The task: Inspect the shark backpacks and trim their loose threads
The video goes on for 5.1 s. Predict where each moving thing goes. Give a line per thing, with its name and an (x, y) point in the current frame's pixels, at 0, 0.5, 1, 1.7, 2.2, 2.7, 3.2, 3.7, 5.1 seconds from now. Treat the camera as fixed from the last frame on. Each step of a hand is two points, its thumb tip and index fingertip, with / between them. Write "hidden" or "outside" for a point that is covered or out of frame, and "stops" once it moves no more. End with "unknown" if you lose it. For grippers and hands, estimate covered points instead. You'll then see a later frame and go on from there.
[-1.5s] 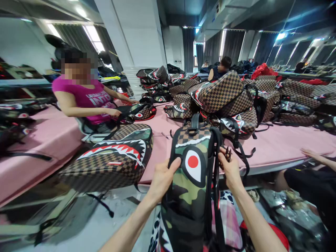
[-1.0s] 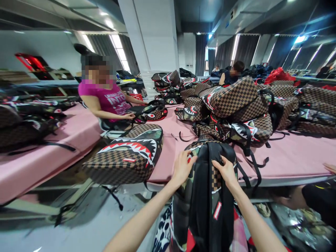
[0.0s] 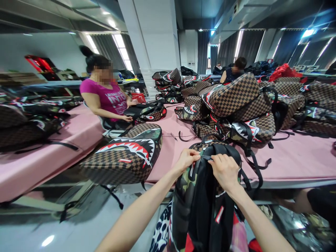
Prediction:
checkered camo shark backpack: (204, 197) (203, 197) (202, 197) (202, 193) (208, 156) (203, 146) (201, 146) (203, 149) (204, 151)
small thread snips: (208, 158) (208, 158) (208, 159) (227, 158) (280, 141) (218, 147) (226, 141) (230, 123) (260, 125)
left hand: (201, 157)/(201, 158) (201, 157)/(200, 158) (201, 157)/(201, 158) (189, 152)/(191, 158) (165, 151)/(172, 159) (193, 161)/(192, 153) (190, 163)/(191, 156) (184, 167)/(187, 160) (212, 147)/(210, 137)
right hand: (210, 158)/(212, 159) (211, 158)/(212, 159) (211, 158)/(212, 160) (219, 156)/(224, 154) (251, 141)/(242, 132) (222, 137)/(211, 129) (217, 136)/(210, 135) (223, 126)/(222, 120) (249, 120)/(245, 127)

